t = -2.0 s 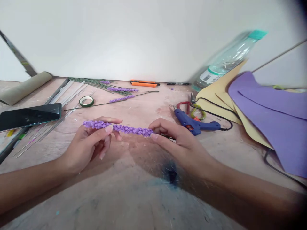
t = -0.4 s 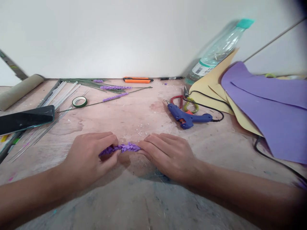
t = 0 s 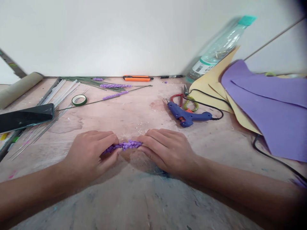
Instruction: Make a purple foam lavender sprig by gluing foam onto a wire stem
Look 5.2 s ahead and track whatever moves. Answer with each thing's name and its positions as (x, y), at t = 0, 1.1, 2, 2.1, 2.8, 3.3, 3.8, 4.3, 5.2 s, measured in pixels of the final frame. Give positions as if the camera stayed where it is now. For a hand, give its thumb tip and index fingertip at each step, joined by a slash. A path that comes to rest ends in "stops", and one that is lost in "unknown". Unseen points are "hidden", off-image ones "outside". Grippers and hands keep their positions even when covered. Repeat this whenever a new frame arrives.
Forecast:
thick purple foam lavender sprig: (127, 145) (128, 140) (111, 167) (119, 147) (128, 122) (144, 145) (138, 134) (146, 149) (136, 138)
left hand: (118, 147)/(114, 150) (118, 146)/(115, 139) (119, 143)/(127, 151) (118, 154)/(130, 156) (123, 162)/(118, 191) (127, 195)/(115, 221) (125, 186)/(107, 213) outside (124, 188)/(131, 181)
right hand: (140, 145)/(138, 141) (146, 137)/(144, 137) (112, 105)/(117, 125) (119, 81)/(127, 108) (110, 117)/(116, 136) (180, 50)/(160, 104) (119, 143)/(119, 159) (189, 32)/(158, 92) (129, 167)/(163, 174)

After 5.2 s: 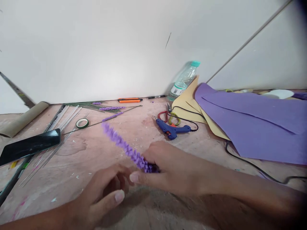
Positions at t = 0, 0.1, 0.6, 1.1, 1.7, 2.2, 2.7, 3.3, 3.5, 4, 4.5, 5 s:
thick purple foam lavender sprig: (132, 153) (132, 166) (129, 146) (133, 151) (132, 152) (132, 149) (133, 148) (123, 114) (121, 114) (122, 122) (125, 131) (127, 150)
medium purple foam lavender sprig: (113, 109) (113, 109) (113, 109) (113, 109) (113, 109) (113, 109) (113, 109) (113, 109) (116, 109) (118, 117) (118, 128) (118, 148)
thin purple foam lavender sprig: (114, 116) (114, 116) (114, 116) (114, 116) (114, 116) (114, 116) (114, 116) (115, 118) (115, 118) (116, 119) (114, 129) (109, 145)
left hand: (126, 192)/(132, 191) (121, 178)/(125, 171) (111, 147)/(112, 146) (117, 156)/(120, 155) (113, 150)/(114, 151) (112, 151)/(114, 149) (105, 140)/(110, 145) (109, 119)/(108, 116) (111, 111)/(110, 105) (113, 117)/(112, 118) (104, 123)/(107, 132) (131, 153)/(134, 165)
right hand: (129, 178)/(154, 180) (140, 178)/(157, 181) (151, 148)/(147, 146) (154, 150)/(151, 150) (155, 150)/(152, 149) (153, 148)/(150, 149) (154, 148)/(151, 150) (135, 110)/(132, 107) (129, 113)/(128, 109) (136, 114)/(134, 116) (143, 128)/(147, 132) (130, 175)/(133, 199)

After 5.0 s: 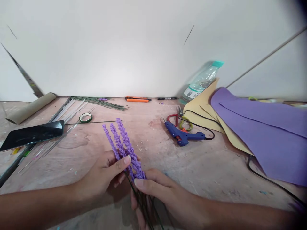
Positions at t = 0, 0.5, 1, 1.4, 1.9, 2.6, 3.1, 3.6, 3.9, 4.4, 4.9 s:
thick purple foam lavender sprig: (130, 151) (129, 159) (126, 156) (124, 158) (126, 154) (119, 145) (123, 141) (129, 139) (131, 143) (132, 147) (136, 144)
medium purple foam lavender sprig: (121, 147) (118, 155) (117, 154) (116, 151) (117, 151) (112, 145) (115, 140) (120, 137) (122, 137) (128, 138) (126, 139)
thin purple foam lavender sprig: (112, 143) (110, 151) (110, 150) (107, 148) (108, 149) (103, 141) (108, 137) (114, 133) (116, 133) (118, 139) (121, 138)
left hand: (136, 155)/(136, 169) (134, 172)/(141, 170) (141, 175)/(139, 181) (137, 170)/(131, 177) (139, 176)/(138, 165) (132, 165)/(130, 155) (136, 166)/(123, 187) (138, 171)/(128, 187) (140, 174)/(123, 193) (142, 180)/(126, 196) (143, 185)/(133, 192)
right hand: (132, 180)/(133, 207) (130, 195)/(139, 218) (128, 194)/(135, 213) (128, 201)/(149, 227) (127, 189)/outside (131, 188)/outside (131, 189)/outside (129, 195)/outside (131, 200)/outside (132, 201)/outside (130, 202)/(159, 228)

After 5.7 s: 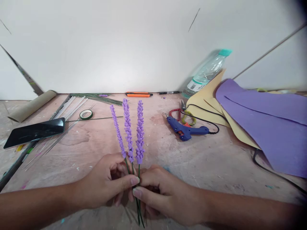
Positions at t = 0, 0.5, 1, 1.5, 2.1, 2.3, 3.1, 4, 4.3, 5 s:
thick purple foam lavender sprig: (140, 138) (137, 137) (133, 135) (136, 137) (132, 140) (129, 144) (137, 139) (125, 95) stops
medium purple foam lavender sprig: (129, 134) (127, 136) (127, 134) (126, 137) (126, 137) (124, 143) (125, 141) (123, 100) stops
thin purple foam lavender sprig: (119, 134) (118, 134) (117, 134) (119, 137) (121, 140) (121, 143) (116, 140) (122, 103) stops
left hand: (141, 179)/(133, 183) (141, 178)/(134, 183) (141, 175)/(135, 186) (146, 186)/(135, 195) (152, 202)/(143, 185) (150, 195)/(151, 187) (147, 186)/(140, 190) (141, 197)/(141, 189) (143, 197)/(142, 191) (146, 200)/(122, 203)
right hand: (128, 190)/(136, 212) (133, 190)/(138, 213) (132, 191)/(146, 207) (131, 201)/(135, 213) (133, 212)/(134, 220) (135, 218)/(138, 227) (133, 206)/(131, 220) (146, 99)/(146, 96) (155, 99)/(156, 97) (232, 115)/(237, 111)

